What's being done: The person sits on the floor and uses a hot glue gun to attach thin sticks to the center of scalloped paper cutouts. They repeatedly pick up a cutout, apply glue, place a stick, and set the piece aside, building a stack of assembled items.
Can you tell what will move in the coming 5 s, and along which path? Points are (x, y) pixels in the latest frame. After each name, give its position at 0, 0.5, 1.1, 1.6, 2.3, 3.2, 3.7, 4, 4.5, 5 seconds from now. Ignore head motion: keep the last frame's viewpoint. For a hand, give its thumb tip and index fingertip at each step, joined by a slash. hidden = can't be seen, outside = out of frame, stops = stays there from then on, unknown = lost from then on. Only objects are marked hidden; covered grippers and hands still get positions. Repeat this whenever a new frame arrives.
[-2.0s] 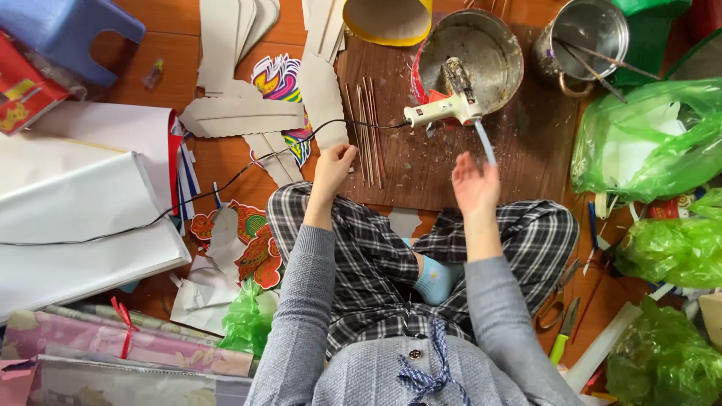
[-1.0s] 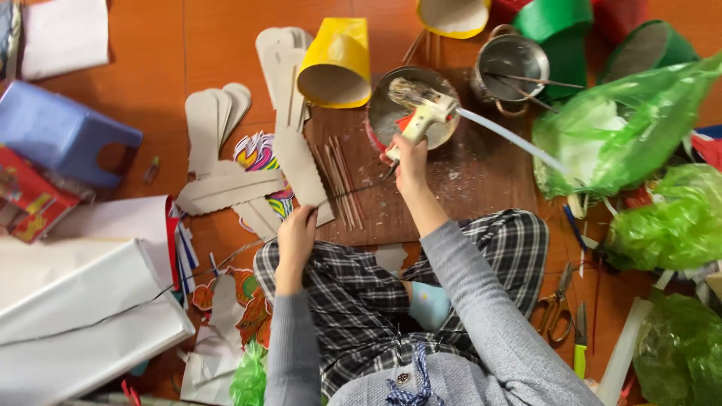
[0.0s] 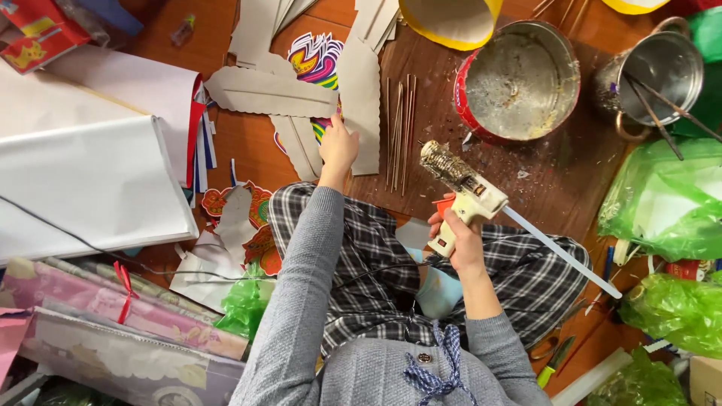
white hot glue gun: (468, 197) (472, 191) (483, 199) (452, 140) (436, 128) (451, 174) (459, 200) (505, 205) (525, 199) (515, 197)
round red metal tin: (519, 81) (519, 81) (519, 81) (519, 81) (519, 81) (519, 81) (519, 81) (519, 81) (517, 73) (533, 145)
scalloped grey paper cutout: (360, 104) (364, 111) (420, 143) (402, 137) (405, 143) (409, 131) (408, 127) (410, 129) (406, 135) (406, 135)
left hand: (357, 134)/(339, 121) (372, 148)/(346, 113) (413, 182)/(399, 144) (390, 171)/(384, 140) (394, 173)/(384, 140) (393, 187)/(402, 180) (387, 181)/(399, 172) (408, 161)/(413, 150) (477, 117)/(455, 90) (434, 188)/(430, 185)
right hand: (448, 205)/(443, 212) (453, 197)/(442, 205) (464, 203)/(455, 210) (430, 155)/(428, 154) (413, 139)/(415, 146) (430, 186)/(432, 198) (437, 215)/(442, 217) (489, 208)/(482, 199) (513, 197)/(504, 189) (505, 193)/(496, 198)

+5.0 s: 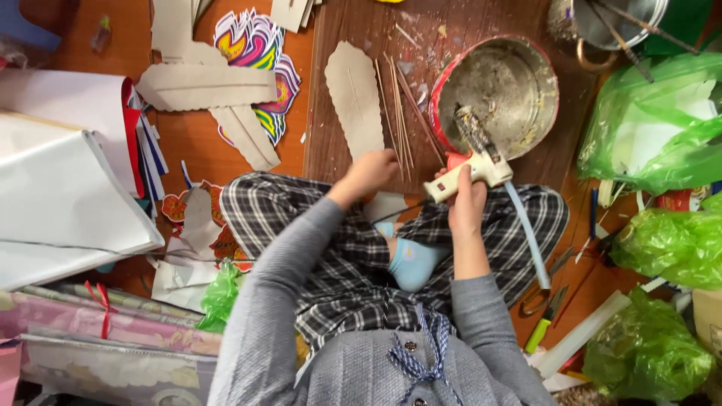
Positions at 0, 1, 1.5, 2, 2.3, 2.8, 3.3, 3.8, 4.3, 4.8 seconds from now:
scalloped grey paper cutout: (355, 99) (355, 99) (355, 99) (355, 99) (355, 99) (355, 99) (355, 99) (355, 99) (354, 120) (359, 118)
thin wooden stick: hidden (397, 114) (365, 124) (362, 120) (362, 118) (357, 115) (359, 118) (360, 122) (358, 116) (363, 119)
left hand: (397, 165)/(393, 162) (346, 148)/(355, 133) (341, 147)/(354, 126) (340, 148)/(355, 122) (341, 145)/(355, 125) (349, 137)/(352, 116) (352, 138)/(356, 120) (353, 136)/(354, 119) (352, 136)/(353, 118) (338, 135)/(337, 126)
right hand: (468, 165)/(461, 168) (389, 155)/(392, 151) (379, 172)/(375, 167) (374, 166)/(366, 150) (374, 161)/(365, 146) (376, 158)/(366, 140) (377, 168)/(369, 149) (382, 184)/(375, 171) (372, 176)/(372, 177) (382, 178)/(387, 177)

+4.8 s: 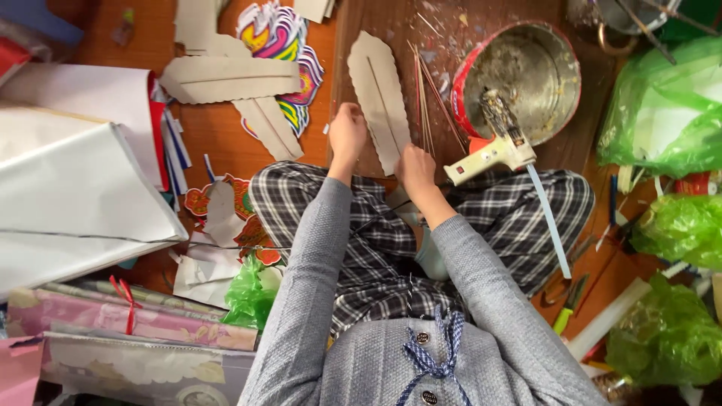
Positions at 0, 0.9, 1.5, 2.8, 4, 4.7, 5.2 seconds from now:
white hot glue gun: (503, 149) (503, 149) (511, 147) (396, 80) (434, 159) (482, 148) (481, 128)
scalloped grey paper cutout: (379, 101) (278, 45) (206, 92) (184, 79) stops
scalloped grey paper cutout: hidden (384, 104) (384, 104) (359, 103) (366, 83) (355, 69) (355, 69)
bunch of thin sticks: (426, 99) (426, 99) (426, 99) (426, 99) (426, 99) (398, 115) (391, 83)
thin wooden stick: (382, 104) (280, 57) (205, 97) (187, 82) stops
left hand: (360, 119)/(358, 110) (281, 79)/(280, 74) (209, 115)/(186, 111) (350, 103)/(349, 92) (354, 102)/(347, 67) (401, 59)/(381, 37) (396, 47)/(386, 41)
right hand: (403, 161)/(407, 160) (440, 188)/(442, 198) (498, 136)/(480, 137) (376, 91)/(382, 100) (421, 178)/(419, 183) (471, 147)/(458, 145) (466, 145)/(460, 136)

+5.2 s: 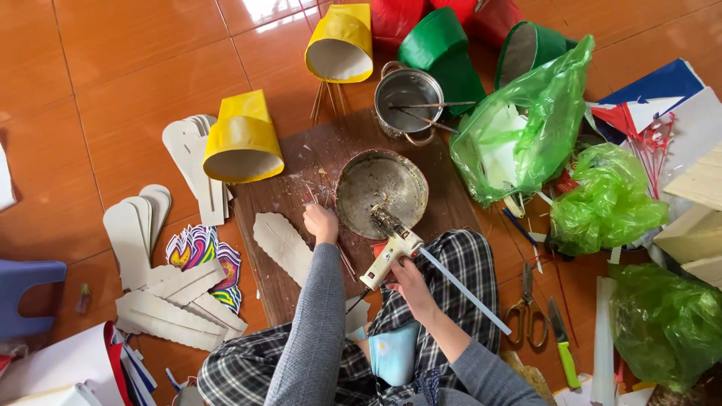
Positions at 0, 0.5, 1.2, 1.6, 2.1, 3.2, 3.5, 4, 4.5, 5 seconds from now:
bunch of thin sticks: (333, 237) (329, 236) (245, 267) (270, 285) (266, 281) (275, 284) (249, 280) stops
left hand: (325, 213)/(316, 212) (315, 203)/(306, 207) (236, 250)/(236, 240) (265, 262)/(265, 254) (265, 261)/(266, 252) (278, 271)/(253, 264) (292, 264)/(287, 250) (297, 273)/(290, 252) (298, 266)/(298, 247) (299, 267)/(300, 246)
right hand: (392, 259)/(391, 253) (395, 281)/(392, 267) (285, 302)/(284, 293) (284, 296)/(284, 295) (288, 290)/(289, 290) (320, 267)/(308, 257) (324, 267)/(309, 258) (324, 267)/(312, 259) (324, 273)/(310, 263) (342, 290)/(329, 280)

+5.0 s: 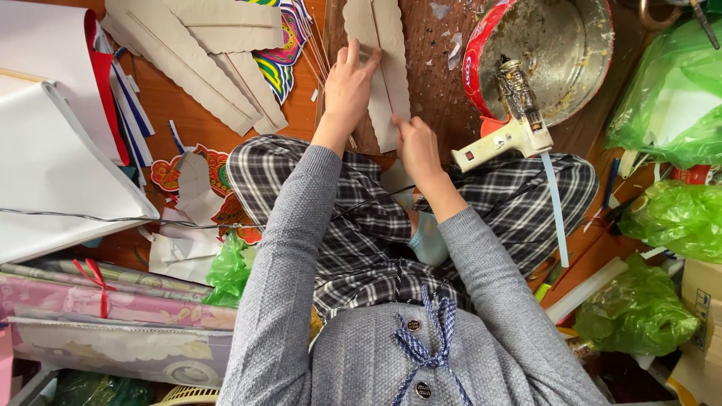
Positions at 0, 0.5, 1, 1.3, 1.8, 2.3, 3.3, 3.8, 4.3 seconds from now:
white hot glue gun: (517, 132) (517, 132) (517, 132) (517, 132) (517, 132) (526, 128) (454, 76) (412, 35) (408, 34)
scalloped grey paper cutout: (380, 65) (381, 63) (383, 61) (387, 68) (377, 11) (182, 14) (184, 34) stops
bunch of thin sticks: (318, 62) (318, 62) (318, 62) (318, 62) (318, 62) (318, 62) (289, 18) stops
thin wooden stick: (382, 65) (384, 68) (389, 66) (392, 72) (378, 24) (187, 18) (190, 35) stops
left hand: (360, 77)/(376, 49) (359, 75)/(376, 47) (359, 79)/(358, 33) (362, 88)/(355, 81) (363, 61)/(362, 55) (197, 41)/(195, 34) (293, 62)/(289, 51) (324, 65)/(315, 40) (359, 94)/(340, 29)
right hand: (402, 138)/(394, 119) (397, 138)/(398, 144) (401, 141)/(407, 141) (403, 138)/(406, 143) (408, 158)/(412, 153) (505, 135)/(483, 131) (425, 94)/(424, 83) (391, 47)/(392, 60) (390, 50)/(393, 59)

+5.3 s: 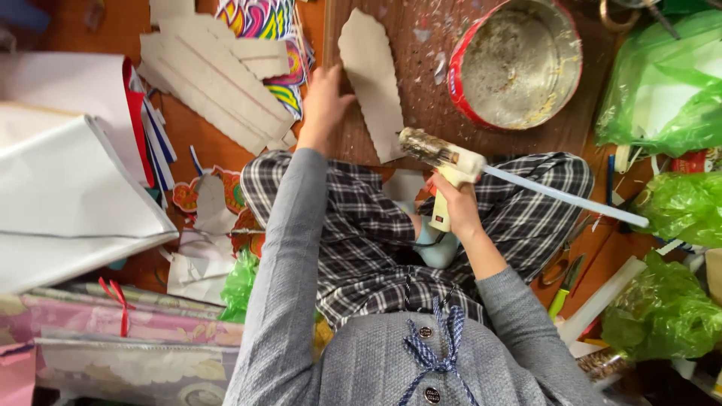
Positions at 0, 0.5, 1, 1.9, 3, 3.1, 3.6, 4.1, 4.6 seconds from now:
white hot glue gun: (451, 165) (496, 133) (498, 140) stops
scalloped grey paper cutout: (371, 83) (371, 83) (371, 83) (371, 83) (371, 83) (371, 83) (368, 95) (374, 99) (367, 64)
bunch of thin sticks: (302, 56) (311, 75) (324, 63) (290, 81) (304, 109) stops
thin wooden stick: hidden hidden hidden (370, 89) (364, 86) (364, 87) (368, 95) (375, 102) (365, 71)
left hand: (351, 99)/(335, 64) (311, 97)/(298, 100) (307, 51)/(305, 51) (316, 104)/(296, 88) (356, 110)/(361, 88) (355, 110)/(362, 89) (353, 113)/(363, 89) (346, 106)/(340, 89) (354, 106)/(354, 96)
right hand: (437, 178)/(432, 178) (490, 124)/(477, 128) (424, 154)/(417, 165) (382, 131)/(377, 112) (386, 142)/(373, 116) (389, 153)/(378, 128) (391, 172)/(385, 158) (387, 167)/(396, 170) (389, 168)/(389, 167)

